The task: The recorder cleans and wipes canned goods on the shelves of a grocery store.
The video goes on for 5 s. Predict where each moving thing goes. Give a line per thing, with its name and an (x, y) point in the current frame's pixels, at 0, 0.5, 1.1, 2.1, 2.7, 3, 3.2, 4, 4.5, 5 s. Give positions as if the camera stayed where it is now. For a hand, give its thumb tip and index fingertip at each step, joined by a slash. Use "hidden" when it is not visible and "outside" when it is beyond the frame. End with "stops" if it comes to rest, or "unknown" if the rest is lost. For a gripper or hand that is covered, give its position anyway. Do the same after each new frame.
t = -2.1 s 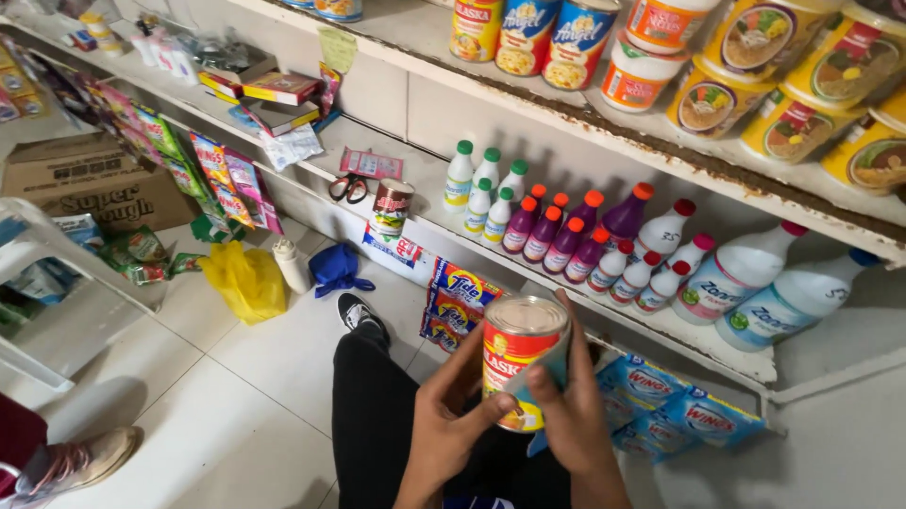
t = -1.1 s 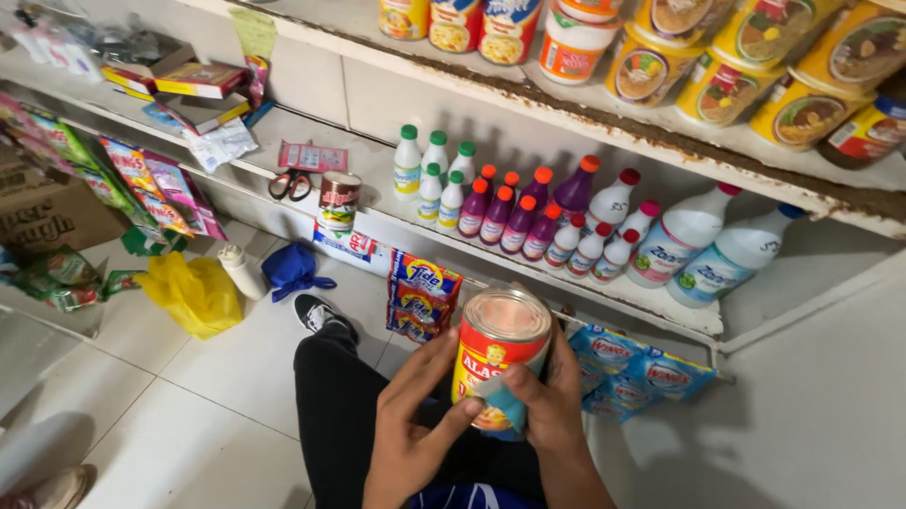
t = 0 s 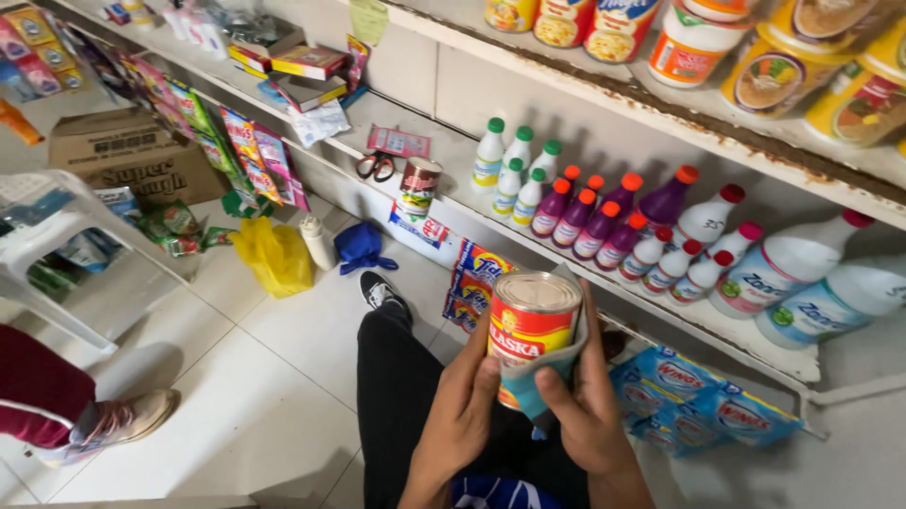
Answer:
red and yellow Alaska milk can: (531, 336) (545, 338) (563, 323) (528, 342) (514, 335) (482, 329) (499, 330) (498, 362) stops
blue and grey wiping cloth: (545, 375) (564, 385) (583, 352) (559, 370) (546, 344) (498, 339) (525, 359) (525, 363) (536, 378) (545, 383)
left hand: (500, 361)/(499, 304) (531, 392)/(509, 317) (557, 379)/(522, 303) (501, 363)/(488, 290) (506, 361)/(475, 284) (487, 337)/(461, 285) (516, 369)/(471, 286) (521, 399)/(498, 311) (518, 407)/(493, 320) (516, 408)/(488, 318)
right hand: (539, 371)/(578, 288) (594, 351)/(581, 314) (588, 346)/(606, 291) (563, 367)/(583, 288) (548, 341)/(556, 275) (495, 368)/(487, 308) (531, 360)/(535, 293) (522, 360)/(516, 308) (535, 364)/(521, 327) (537, 359)/(521, 325)

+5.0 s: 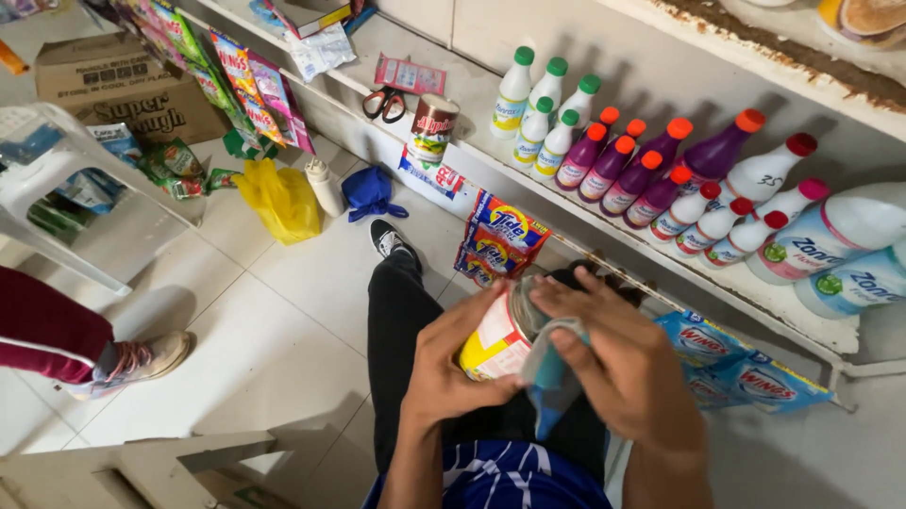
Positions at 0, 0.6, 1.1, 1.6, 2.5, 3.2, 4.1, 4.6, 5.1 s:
red and yellow Alaska milk can: (501, 335) (503, 327) (478, 283) (495, 263) (468, 297) (501, 305) (534, 292) (451, 120) (451, 54)
blue and grey wiping cloth: (553, 368) (552, 351) (512, 335) (553, 298) (551, 303) (570, 297) (575, 366) (536, 392) hidden
left hand: (520, 384)/(499, 287) (522, 376)/(505, 281) (467, 310)/(451, 255) (475, 284)/(484, 261) (468, 304)/(459, 277) (500, 317)/(493, 290) (550, 311)/(524, 270) (467, 151)/(439, 101) (433, 63)/(447, 37)
right hand: (548, 341)/(533, 300) (551, 345)/(532, 298) (523, 351)/(525, 289) (532, 345)/(557, 291) (565, 307)/(566, 270) (564, 301)/(562, 274) (550, 376)/(569, 354) (513, 407)/(523, 395) (514, 343)/(517, 324)

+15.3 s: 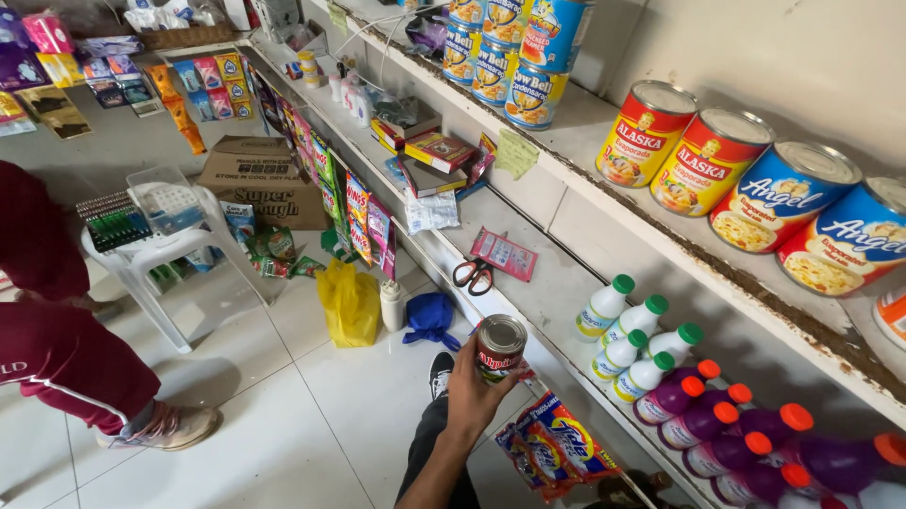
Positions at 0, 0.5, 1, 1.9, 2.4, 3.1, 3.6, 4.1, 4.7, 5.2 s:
blue and grey wiping cloth: hidden hidden outside outside outside outside (565, 508) (557, 436) (542, 442) (542, 459)
brown and white Alpine milk can: (498, 349) (512, 365) (520, 424) outside outside outside (511, 501) (518, 462) (496, 403) (515, 428)
left hand: (522, 376)/(481, 330) (533, 393)/(494, 344) (544, 457)/(502, 399) outside outside outside outside/(506, 444) (542, 504)/(511, 413) (490, 411)/(477, 385) (501, 437)/(489, 404)

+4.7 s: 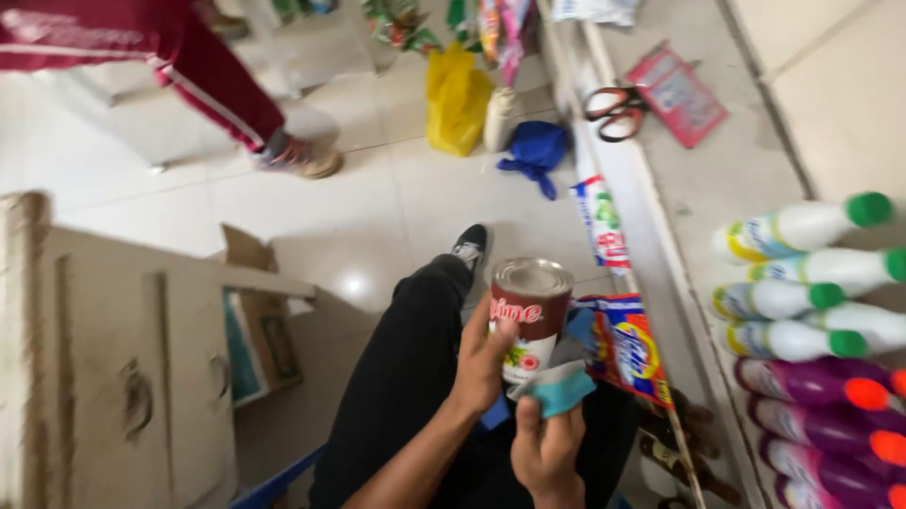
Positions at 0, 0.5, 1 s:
blue and grey wiping cloth: (558, 382) (541, 411) (509, 460)
brown and white Alpine milk can: (527, 320) (526, 369) (465, 444)
left hand: (514, 326)/(518, 287) (501, 372)/(513, 323) (445, 456)/(460, 393)
right hand: (526, 401)/(530, 380) (554, 491)/(536, 397) (477, 494)/(506, 446)

